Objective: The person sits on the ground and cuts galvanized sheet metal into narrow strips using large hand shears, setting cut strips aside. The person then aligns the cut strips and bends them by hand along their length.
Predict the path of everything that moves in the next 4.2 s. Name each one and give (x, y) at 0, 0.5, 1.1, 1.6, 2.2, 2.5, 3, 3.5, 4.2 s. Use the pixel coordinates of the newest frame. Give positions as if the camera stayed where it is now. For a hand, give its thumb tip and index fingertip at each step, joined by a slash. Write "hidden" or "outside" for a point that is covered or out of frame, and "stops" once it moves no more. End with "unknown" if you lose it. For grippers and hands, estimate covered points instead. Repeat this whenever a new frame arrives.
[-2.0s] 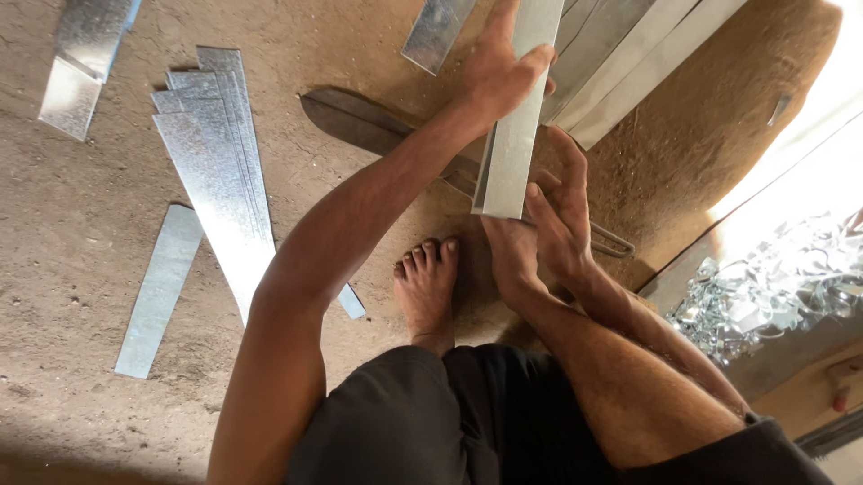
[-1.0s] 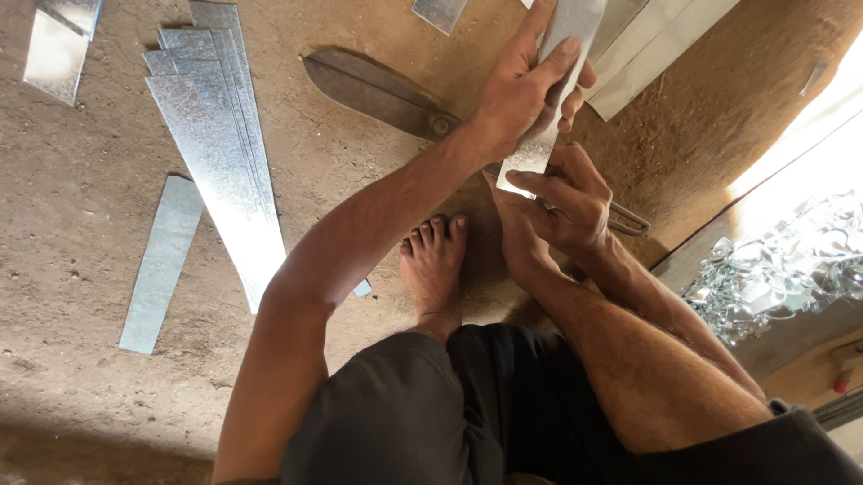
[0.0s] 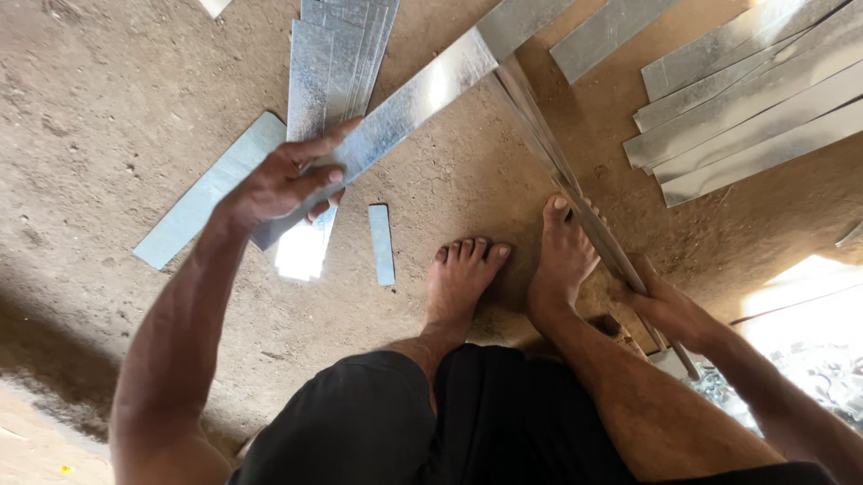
large iron hand shears: (560, 168) (562, 180) (546, 165) (535, 171) stops
short galvanized metal strip: (378, 135) (386, 158) (378, 160) (325, 94) (331, 85) (303, 102) (297, 97) (298, 97) (292, 76)
long galvanized metal strip: (465, 61) (475, 89) (462, 82) (561, 12) outside (818, 47) hidden hidden hidden
long galvanized metal strip: (614, 30) (614, 30) (614, 30) (614, 30) (614, 30) (614, 30) (571, 54) (600, 88) (565, 67)
left hand: (337, 173)/(351, 126) (358, 195)/(369, 146) (348, 202)/(360, 151) (342, 173)/(289, 139) (329, 170)/(298, 138) (303, 161)/(269, 153) (301, 163)/(276, 154) (305, 159)/(273, 150) (298, 146)/(272, 132)
right hand: (615, 288)/(611, 266) (605, 271)/(607, 263) (588, 257)/(605, 263) (580, 126)/(586, 101) (583, 52)/(549, 43) (676, 138)/(660, 120) (581, 53)/(560, 14) (535, 148)/(545, 122) (526, 137)/(531, 126)

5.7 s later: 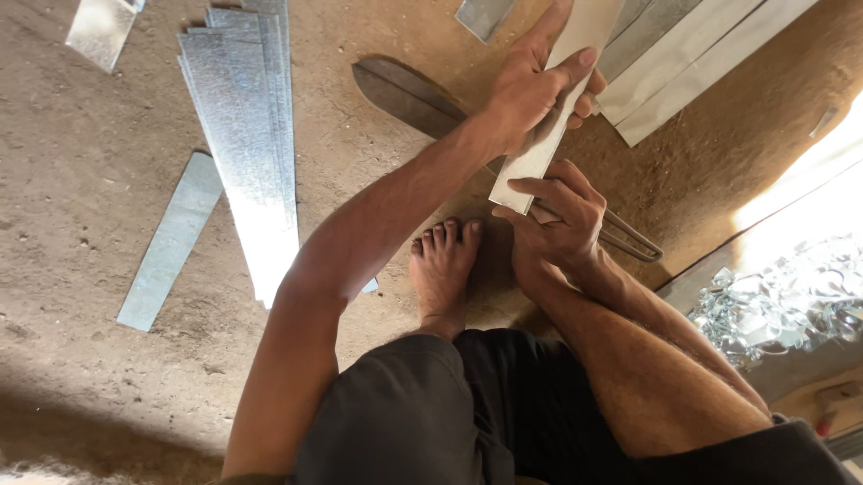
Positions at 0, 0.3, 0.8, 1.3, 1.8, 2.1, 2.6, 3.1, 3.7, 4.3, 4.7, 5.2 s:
large iron hand shears: (496, 163) (488, 149) (519, 144) (512, 136) (488, 151) (465, 144) stops
short galvanized metal strip: (553, 115) (367, 70) (299, 156) (315, 158) (242, 137) (226, 162) (230, 139) (225, 146) stops
long galvanized metal strip: (589, 27) outside (353, 63) (368, 72) outside outside outside outside hidden hidden hidden hidden
long galvanized metal strip: (484, 13) (484, 13) (484, 13) (484, 13) (484, 13) (484, 13) (484, 13) (484, 13) outside (454, 13) outside (463, 34)
left hand: (593, 53)/outside (409, 50)/outside (289, 193)/(284, 134) (306, 196)/(301, 139) (270, 218)/(218, 159) (264, 214)/(189, 192) (257, 198)/(212, 180) (233, 195)/(210, 188) (231, 193)/(208, 190) (244, 193)/(204, 192) (242, 193)/(211, 189) (242, 197)/(203, 203)
right hand: (497, 211)/(522, 173) (548, 217)/(590, 180) (583, 237)/(581, 217) (574, 220)/(582, 210) (554, 235)/(585, 224) (509, 141)/(515, 107) (416, 5)/outside (595, 86)/(570, 84) (486, 15)/outside (491, 23)/outside (510, 24)/(489, 10) (502, 41)/(457, 18)

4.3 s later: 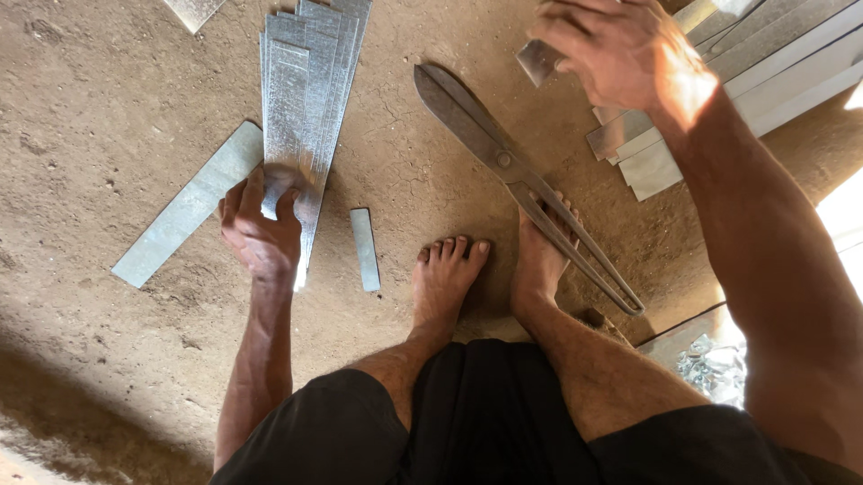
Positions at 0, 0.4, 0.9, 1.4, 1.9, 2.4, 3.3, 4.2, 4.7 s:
long galvanized metal strip: (543, 58) (581, 35) (542, 77) (571, 45) (553, 94) (549, 95) (548, 95) (610, 9) (565, 70)
left hand: (290, 181)/(255, 171) (288, 180)/(261, 170) (288, 183)/(253, 181) (289, 188)/(269, 185) (286, 187)/(262, 186) (287, 189)/(260, 187) (288, 194)/(260, 184) (285, 186)/(257, 178) (281, 191)/(251, 178)
right hand: (556, 75)/(535, 30) (573, 79)/(558, 64) (561, 93)/(526, 66) (552, 123)/(534, 86) (561, 127)/(532, 88) (555, 124)/(530, 90) (554, 123)/(528, 88) (556, 135)/(540, 102) (543, 144)/(549, 145)

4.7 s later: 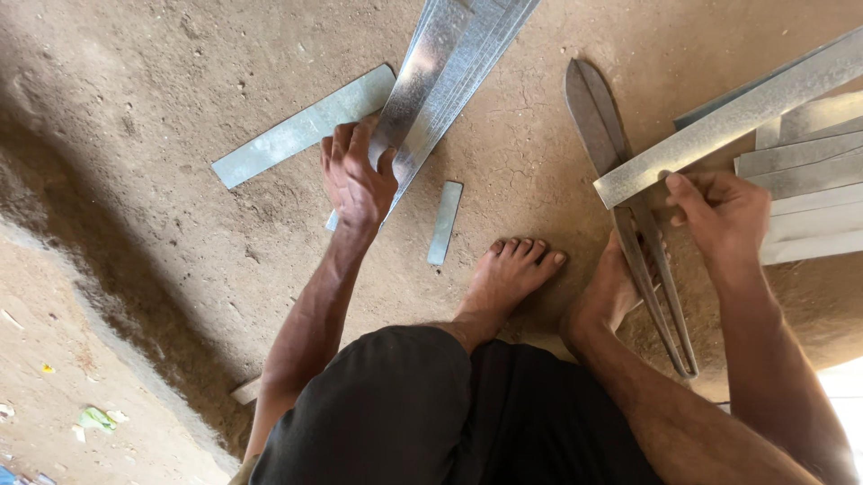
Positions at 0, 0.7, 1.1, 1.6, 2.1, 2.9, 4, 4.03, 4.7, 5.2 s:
large iron hand shears: (627, 209) (627, 209) (627, 209) (627, 209) (627, 209) (627, 209) (608, 192) (606, 191) (631, 183) (626, 175)
short galvanized metal strip: (415, 81) (421, 84) (418, 80) (425, 69) (447, 64) (706, 176) (577, 75) (552, 70) (465, 122) (469, 122)
long galvanized metal strip: (748, 110) (739, 115) (730, 121) (729, 118) (754, 102) (821, 113) (688, 35) (676, 23) (594, 52) (597, 59)
left hand: (391, 143)/(371, 122) (389, 139)/(370, 121) (402, 140)/(379, 127) (395, 137)/(373, 128) (410, 143)/(399, 113) (780, 164)/(783, 81) (623, 75)/(674, 10) (593, 73)/(644, 8) (443, 145)/(462, 98) (447, 148)/(468, 100)
right hand: (671, 178)/(675, 180) (664, 177)/(666, 178) (666, 177)/(668, 179) (665, 176)/(668, 178) (656, 167)/(662, 164) (681, 228)/(713, 199) (620, 285)/(672, 274) (620, 293)/(665, 287) (651, 300)/(654, 284) (647, 289)/(655, 295)

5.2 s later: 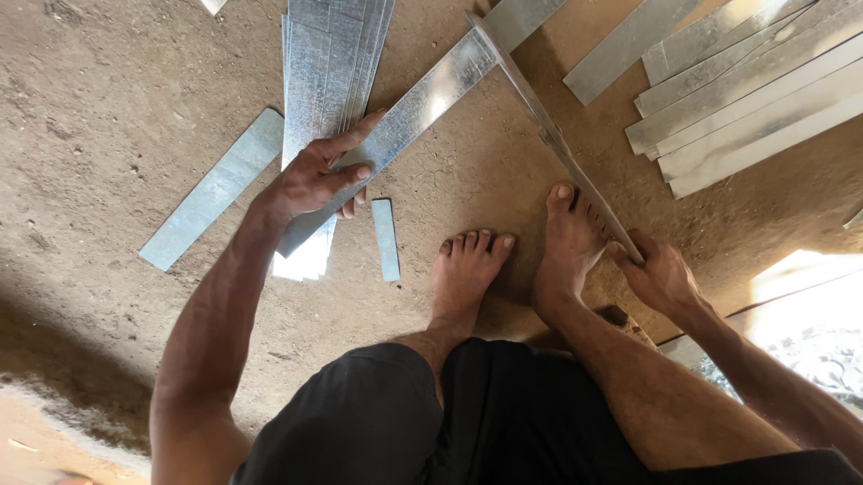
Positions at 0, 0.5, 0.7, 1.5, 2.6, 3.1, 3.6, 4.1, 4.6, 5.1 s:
large iron hand shears: (556, 145) (541, 160) (541, 160) (541, 160) (541, 160) (541, 160) (541, 160) (530, 161) (556, 152) (543, 139)
short galvanized metal strip: (384, 141) (313, 107) (308, 106) (305, 103) (579, 96) (641, 134) (619, 144) (423, 77) (363, 133) (368, 138)
long galvanized metal strip: (465, 65) outside outside (845, 17) hidden (768, 49) stops
long galvanized metal strip: (634, 43) (634, 43) (634, 43) (634, 43) (624, 26) (741, 29) (700, 53) outside (444, 53) (452, 59)
left hand: (370, 174)/(376, 119) (325, 183)/(278, 130) (471, 249)/(483, 219) (490, 251)/(498, 238) (683, 20)/outside (707, 103)/(710, 23) (683, 93)/(688, 20) (469, 62)/outside (353, 161)/(364, 103) (366, 162)/(376, 104)
right hand: (611, 247)/(622, 249) (603, 230)/(624, 218) (565, 80)/(566, 43) (687, 173)/(653, 152) (539, 144)/(562, 112) (554, 217)/(593, 176) (544, 214)/(571, 194) (585, 265)/(613, 252) (614, 271)/(612, 249) (602, 262)/(610, 259)

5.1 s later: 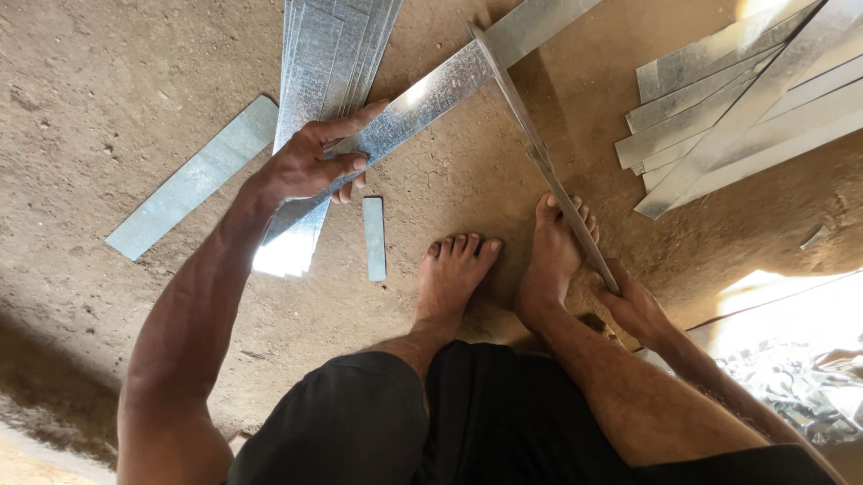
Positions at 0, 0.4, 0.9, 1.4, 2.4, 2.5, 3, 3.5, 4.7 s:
large iron hand shears: (539, 155) (533, 178) (526, 173) stops
short galvanized metal strip: (371, 141) (350, 130) (318, 111) (333, 104) (345, 86) hidden hidden hidden hidden
long galvanized metal strip: (465, 70) (558, 10) outside (675, 14) hidden hidden hidden hidden hidden
stack of shiny cut metal strips: (321, 108) (321, 108) (317, 111) (332, 119) (330, 114) (331, 108) outside (680, 70) (734, 54)
bunch of long dull metal strips: (748, 105) (748, 105) (748, 105) (748, 105) (732, 96) (744, 81) (796, 89) outside (858, 62)
left hand: (367, 166)/(381, 107) (342, 180)/(333, 111) (342, 167)/(268, 124) (336, 169)/(300, 137) (325, 160)/(292, 115) (328, 158)/(294, 113) (497, 85)/(491, 2) (699, 99)/(733, 45) (724, 83)/(728, 48)
right hand: (591, 279)/(597, 276) (575, 285)/(602, 277) (528, 51)/outside (573, 91)/(539, 78) (728, 128)/(806, 141) (723, 113)/(814, 120) (703, 95)/(800, 104) (804, 108)/(845, 116) outside/(849, 68)

